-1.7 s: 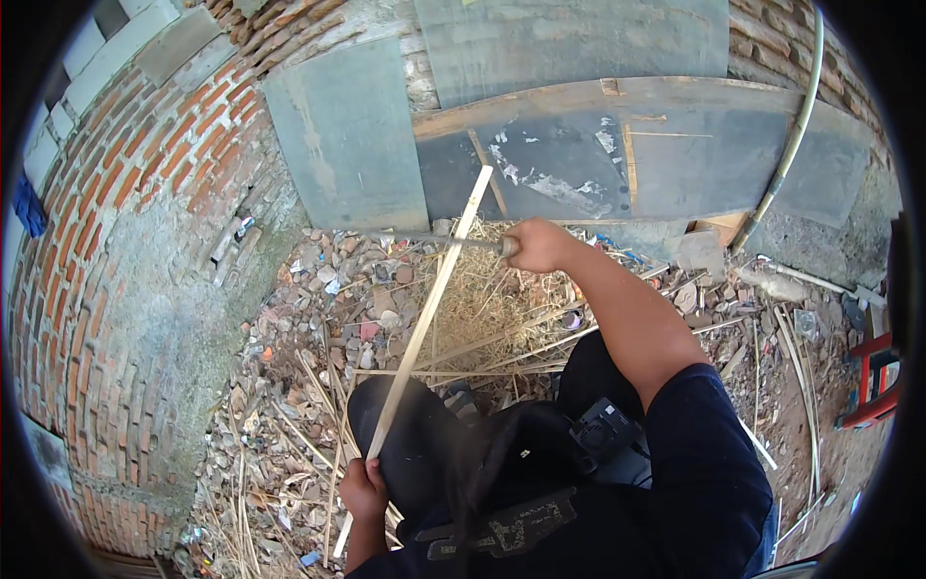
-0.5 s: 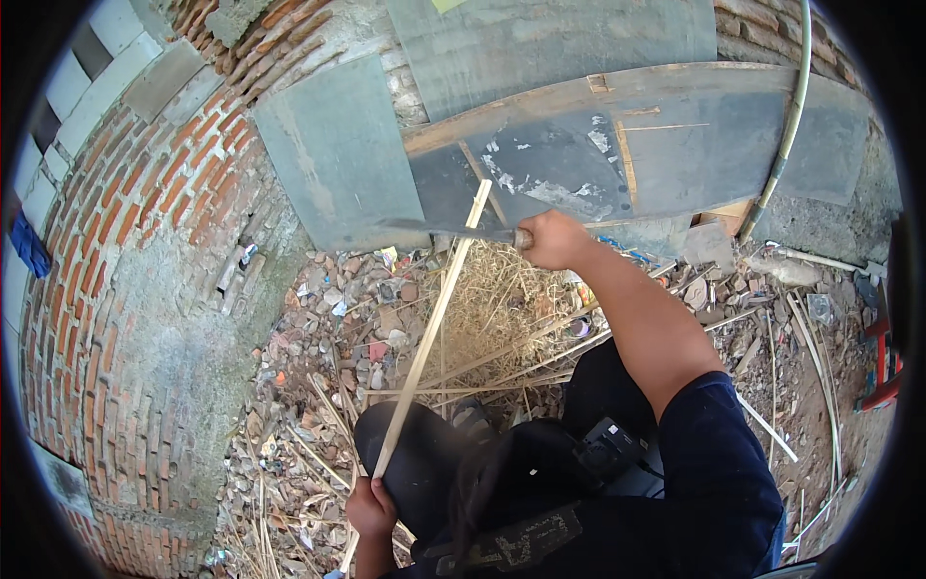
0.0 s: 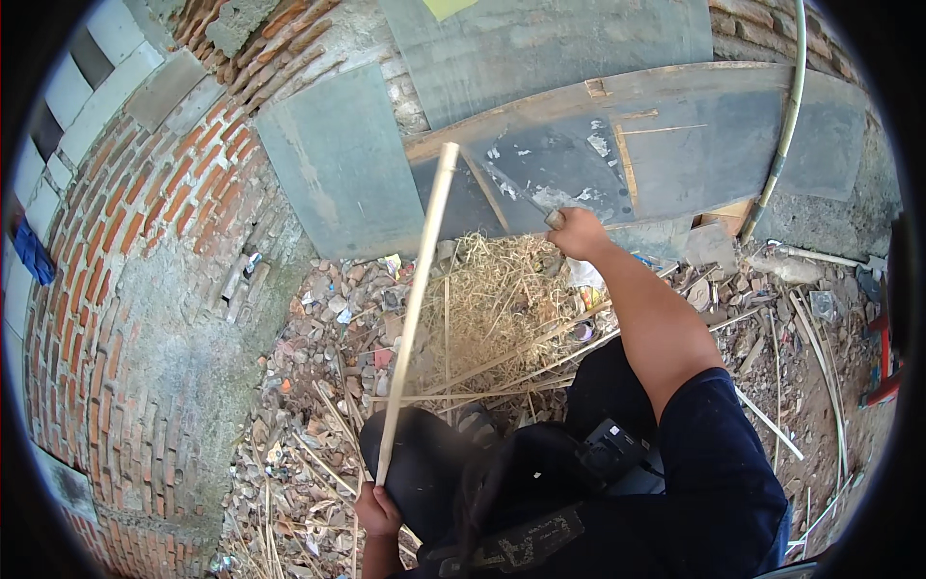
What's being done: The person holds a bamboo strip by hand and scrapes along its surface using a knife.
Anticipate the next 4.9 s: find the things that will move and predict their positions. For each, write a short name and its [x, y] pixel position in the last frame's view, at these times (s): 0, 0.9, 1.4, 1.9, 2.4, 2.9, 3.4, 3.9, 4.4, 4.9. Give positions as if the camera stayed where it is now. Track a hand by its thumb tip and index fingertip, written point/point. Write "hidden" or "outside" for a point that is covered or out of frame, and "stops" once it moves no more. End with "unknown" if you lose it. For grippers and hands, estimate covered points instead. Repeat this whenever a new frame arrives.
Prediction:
bamboo strip: [408, 333] [420, 364] [420, 368] [422, 371] [424, 375] [417, 371] [430, 379] [426, 375] stops
long knife with wooden handle: [518, 190] [420, 333] [420, 341] [415, 357] [415, 351] [420, 339] [423, 343] [414, 352] [416, 341] [420, 320]
left hand: [379, 484]/[380, 493] [394, 491]/[389, 504] stops
right hand: [546, 236]/[553, 226] [499, 310]/[492, 303] [490, 324]/[484, 317] [478, 329]/[479, 327] [483, 327]/[482, 323] [495, 322]/[491, 316] [492, 322]/[494, 321] [487, 335]/[483, 329] [488, 326]/[486, 322] [489, 316]/[488, 314]

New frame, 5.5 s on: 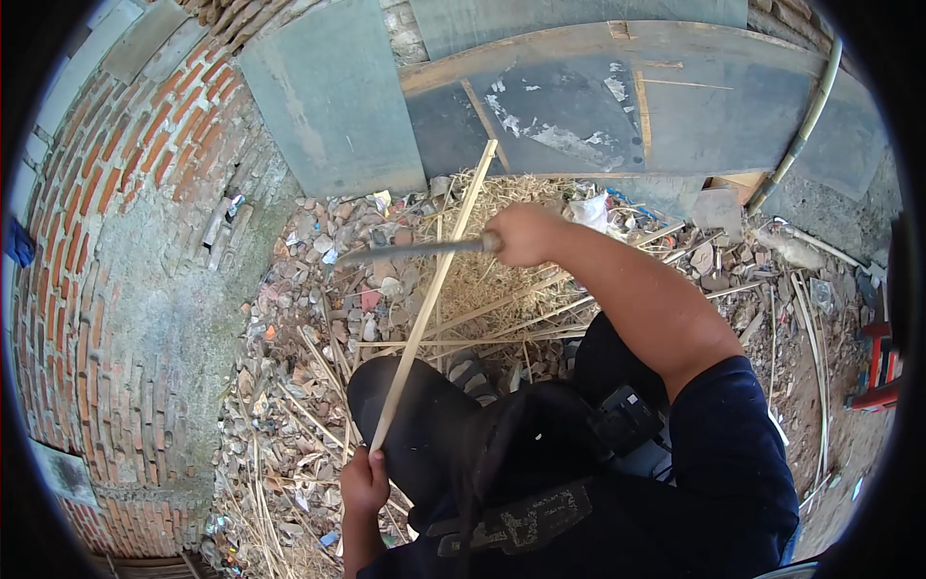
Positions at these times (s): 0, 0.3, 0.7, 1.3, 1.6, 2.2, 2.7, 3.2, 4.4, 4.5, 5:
bamboo strip: [424, 314] [414, 307] [418, 311] [416, 313] [416, 314] [404, 310] [409, 313] [413, 315] [410, 309] [409, 314] [406, 306]
long knife with wooden handle: [425, 249] [425, 218] [410, 307] [408, 290] [425, 224] [409, 272] [415, 244] [417, 239] [414, 261] [411, 263] [411, 272]
right hand: [502, 248]/[502, 248] [502, 242]/[499, 240] [487, 273]/[483, 268] [488, 268]/[485, 263] [499, 239]/[498, 233] [497, 268]/[488, 260] [499, 255]/[494, 248] [494, 251]/[492, 245] [495, 262]/[490, 258] stops

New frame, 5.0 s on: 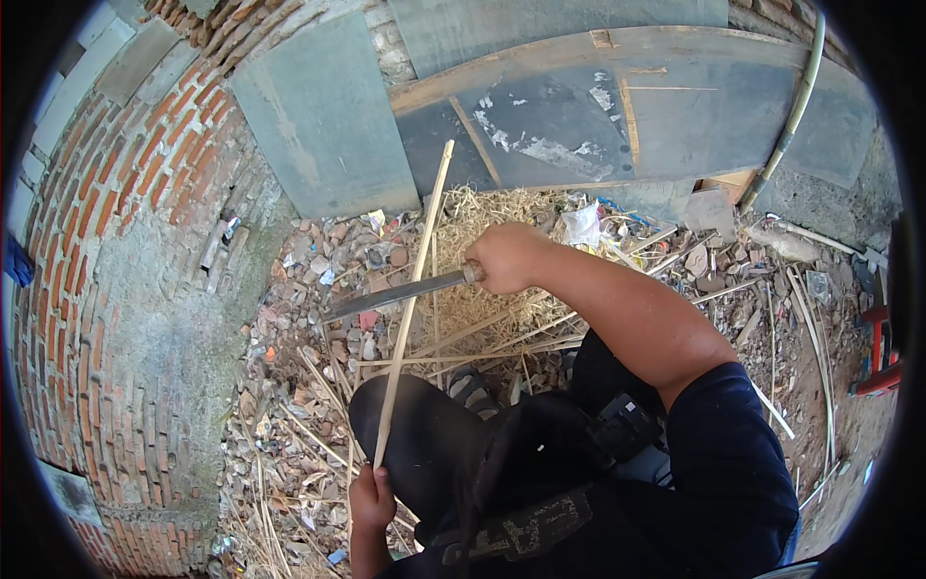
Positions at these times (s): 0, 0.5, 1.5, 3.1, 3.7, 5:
long knife with wooden handle: [408, 291] [393, 297] [418, 254] [407, 293] [399, 307] [399, 308]
right hand: [495, 280]/[487, 271] [481, 290]/[472, 283] [492, 258]/[491, 255] [483, 282]/[481, 280] [484, 289]/[478, 284] [480, 292]/[477, 288]

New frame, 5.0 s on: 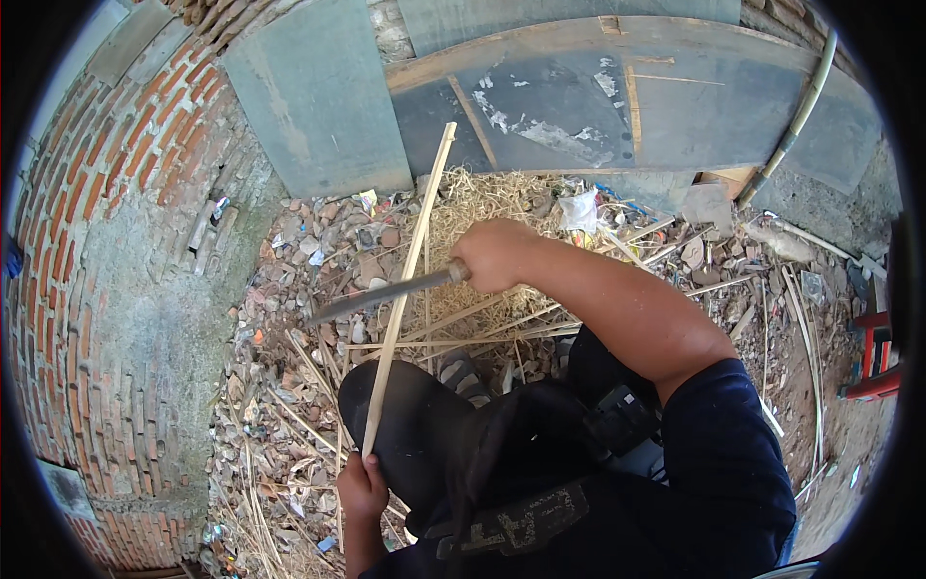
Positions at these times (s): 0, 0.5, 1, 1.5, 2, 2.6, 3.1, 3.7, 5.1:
bamboo strip: [396, 311] [398, 314] [401, 312] [402, 317] [395, 308] [420, 320] [421, 319] [414, 317] [410, 309]
long knife with wooden handle: [394, 291] [397, 270] [403, 247] [423, 224] [402, 259] [418, 273] [427, 228] [415, 223] [393, 294]
right hand: [479, 276]/[474, 272] [483, 266]/[478, 260] [486, 254]/[484, 248] [496, 232]/[497, 230] [476, 255]/[483, 256] [506, 268]/[497, 262] [497, 239]/[497, 240] [496, 247]/[496, 243] [481, 274]/[479, 268]

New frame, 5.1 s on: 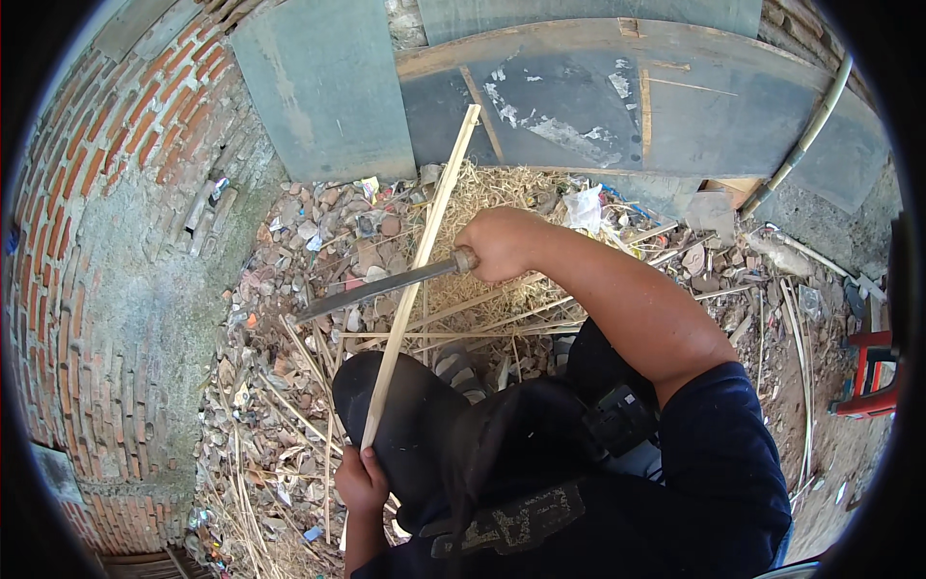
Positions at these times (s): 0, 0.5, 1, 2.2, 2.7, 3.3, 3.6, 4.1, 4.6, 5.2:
bamboo strip: [407, 300] [405, 301] [408, 304] [397, 298] [402, 303] [398, 301] [394, 293] [392, 297] [385, 287] [386, 288]
long knife with wooden handle: [391, 284] [388, 277] [397, 282] [395, 267] [413, 216] [422, 210] [394, 266] [405, 241] [390, 258] [394, 259]
right hand: [482, 267]/[479, 261] [482, 272]/[474, 267] [485, 271]/[478, 261] [475, 263]/[471, 261] [492, 240]/[490, 234] [503, 232]/[502, 227] [481, 267]/[481, 261] [496, 246]/[490, 240] [485, 260]/[476, 253] [485, 257]/[481, 248]

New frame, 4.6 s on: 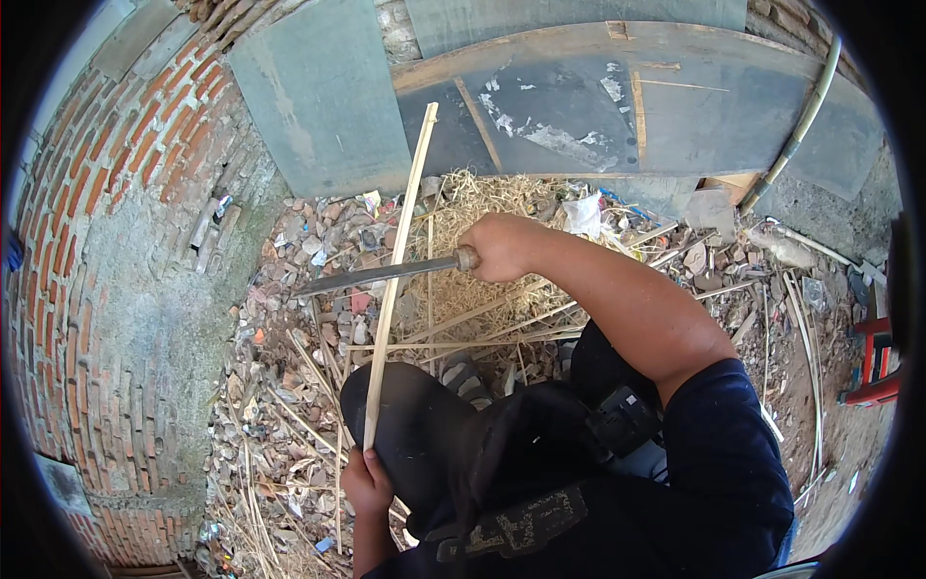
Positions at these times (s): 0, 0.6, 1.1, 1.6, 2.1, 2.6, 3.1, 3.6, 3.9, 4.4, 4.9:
bamboo strip: [389, 300] [390, 300] [389, 300] [390, 300] [385, 300] [407, 328] [399, 332] [401, 330] [391, 325] [399, 327] [401, 330]
long knife with wooden handle: [392, 271] [396, 271] [392, 271] [402, 269] [391, 311] [418, 306] [410, 266] [410, 285] [391, 313] [389, 328] [392, 320]
left hand: [368, 449]/[371, 464] [367, 449]/[370, 463] [368, 449]/[371, 461] [367, 449]/[371, 464] [364, 448]/[365, 463] [370, 479]/[369, 492] [371, 475]/[370, 486] stops
right hand: [485, 270]/[477, 263] [485, 266]/[481, 258] [477, 271]/[479, 263] [487, 265]/[485, 259] [476, 288]/[469, 285] [502, 284]/[496, 277] [489, 271]/[488, 265] [492, 279]/[491, 278] [473, 294]/[469, 291] [464, 295]/[464, 295] [476, 294]/[473, 290]

